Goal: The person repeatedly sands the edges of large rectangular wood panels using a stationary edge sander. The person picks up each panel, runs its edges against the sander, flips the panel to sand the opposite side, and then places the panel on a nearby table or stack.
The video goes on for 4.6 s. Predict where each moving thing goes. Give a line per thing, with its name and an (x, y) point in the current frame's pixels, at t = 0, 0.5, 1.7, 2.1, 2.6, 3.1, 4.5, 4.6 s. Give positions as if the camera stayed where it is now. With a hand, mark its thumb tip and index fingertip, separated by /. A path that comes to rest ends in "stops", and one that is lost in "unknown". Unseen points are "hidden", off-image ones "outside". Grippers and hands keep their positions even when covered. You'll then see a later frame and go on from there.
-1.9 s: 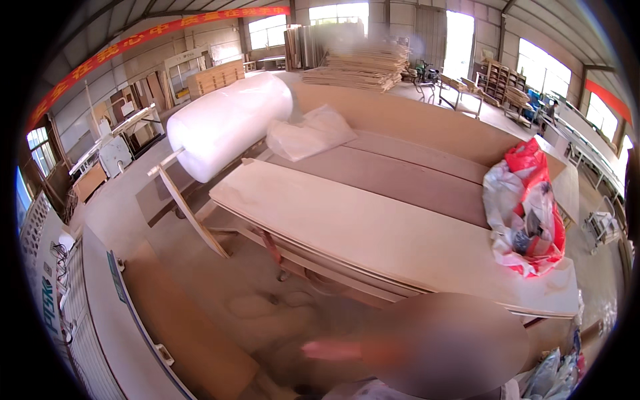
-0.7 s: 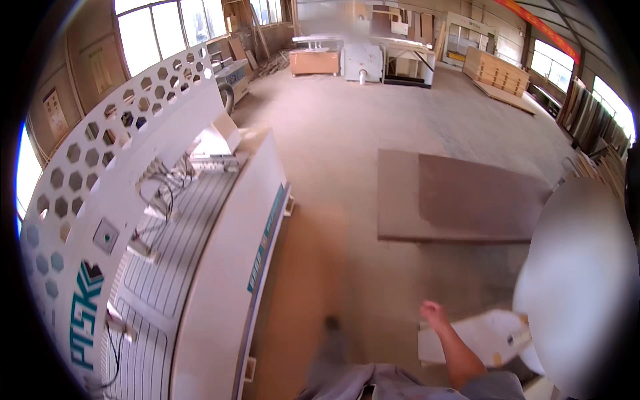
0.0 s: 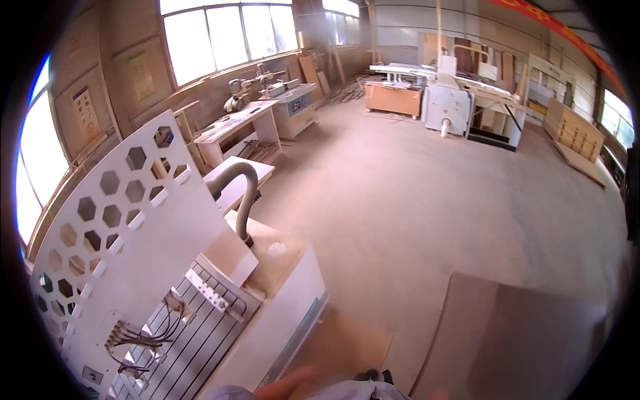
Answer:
large grey-brown wood panel with label: (238, 180) (238, 180) (238, 180) (238, 180) (227, 189) (225, 182) (266, 84) (277, 85)
left hand: (314, 379)/(314, 377) (356, 284)/(352, 286) (268, 205)/(273, 204) (270, 207)/(275, 205) (256, 212)/(259, 215) (253, 206)/(257, 208) (245, 98)/(243, 98) (257, 95)/(254, 95)
right hand: (429, 378)/(427, 381) (431, 262)/(430, 264) (266, 156)/(264, 157) (244, 164)/(241, 162) (227, 170)/(230, 170) (225, 166)/(231, 167) (314, 102)/(309, 108) (325, 99)/(322, 105)

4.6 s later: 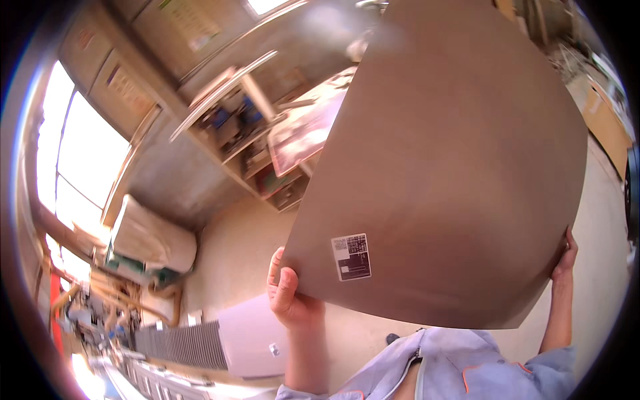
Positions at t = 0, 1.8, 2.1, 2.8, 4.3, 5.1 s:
large grey-brown wood panel with label: (450, 175) hidden hidden hidden hidden (612, 116)
left hand: (287, 271)/(286, 249) (567, 90)/(574, 106) (577, 72)/(585, 85) (584, 74)/(590, 86) (577, 122)/(576, 129) (564, 63)/(567, 62)

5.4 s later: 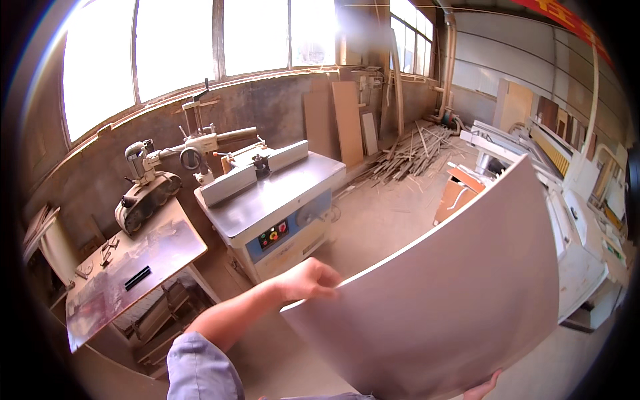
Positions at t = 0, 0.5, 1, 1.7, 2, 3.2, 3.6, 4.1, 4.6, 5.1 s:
large grey-brown wood panel with label: (450, 305) (405, 246) (384, 199) (353, 180) (352, 178) (328, 181) (328, 187) (325, 175) (320, 176) (319, 184)
left hand: (333, 297)/(338, 288) (337, 271)/(336, 272) (337, 221)/(337, 224) (345, 202)/(349, 206) (350, 195)/(353, 200) (315, 210)/(315, 216) (304, 180)/(294, 185) (290, 174)/(280, 179) unknown
right hand: (500, 370)/(492, 359) (483, 262)/(475, 265) (444, 197)/(439, 204) (386, 159)/(383, 167) (384, 155)/(383, 164) (345, 162)/(345, 170) (346, 156)/(340, 153) (340, 160)/(328, 158) (335, 161)/(323, 159) unknown

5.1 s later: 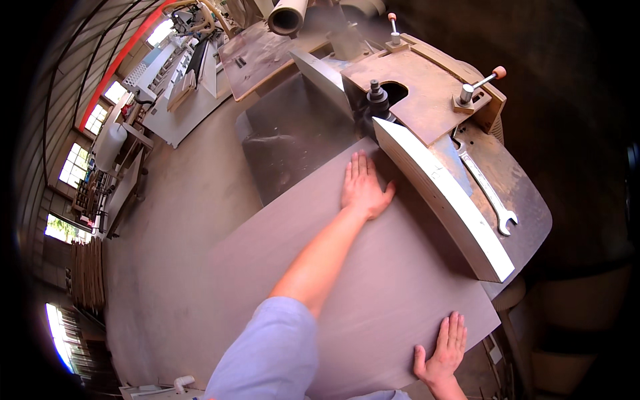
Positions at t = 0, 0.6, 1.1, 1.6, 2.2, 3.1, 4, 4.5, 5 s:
large grey-brown wood panel with label: (350, 285) (344, 264) (335, 249) (319, 239) (314, 233) (297, 191) (283, 170) (278, 154) (272, 143)
left hand: (391, 182)/(365, 154) (379, 168)/(356, 143) (369, 156)/(347, 133) (363, 149)/(340, 128) (376, 172)/(353, 148) (350, 139)/(329, 118) unknown

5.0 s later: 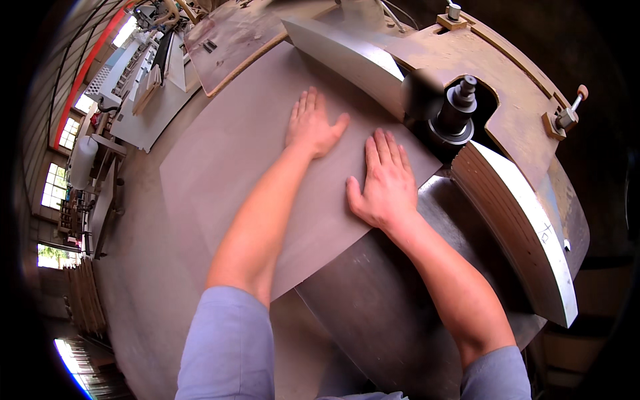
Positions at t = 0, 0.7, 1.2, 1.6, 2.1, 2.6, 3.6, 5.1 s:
large grey-brown wood panel with label: (272, 160) (262, 145) (252, 159) (243, 157) (256, 159) (243, 181) (236, 200) (236, 198)
left hand: (345, 116)/(316, 92) (328, 97)/(304, 77) (308, 156)/(296, 121) (195, 223)/(202, 226) (211, 219)/(217, 222) (169, 183)/(180, 183) (174, 152)/(183, 160) (182, 141)/(190, 148)
right hand: (357, 178)/(378, 138) (335, 148)/(352, 113) (348, 151)/(361, 117) (352, 154)/(362, 122) (307, 282)/(329, 277) (287, 308)/(294, 303) (232, 307)/(236, 306) (237, 305)/(240, 301)

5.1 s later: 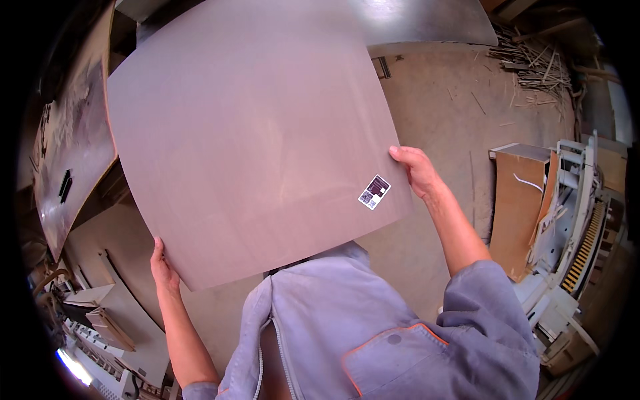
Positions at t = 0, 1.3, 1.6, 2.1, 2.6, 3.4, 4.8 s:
large grey-brown wood panel with label: (255, 135) (84, 362) (67, 333) (44, 296) (36, 273) (50, 289) (108, 394)
left hand: (156, 237)/(167, 231) (150, 330)/(158, 335) (127, 322)/(132, 322) (85, 294)/(87, 301) (67, 259)/(68, 262) (89, 295)/(92, 291) (234, 396)/(243, 396)
right hand: (392, 147)/(382, 156) (140, 202)/(147, 204) (110, 212)/(114, 215) (90, 211)/(93, 211) (86, 222)/(90, 220) (101, 251)/(108, 250) (203, 393)/(189, 387)

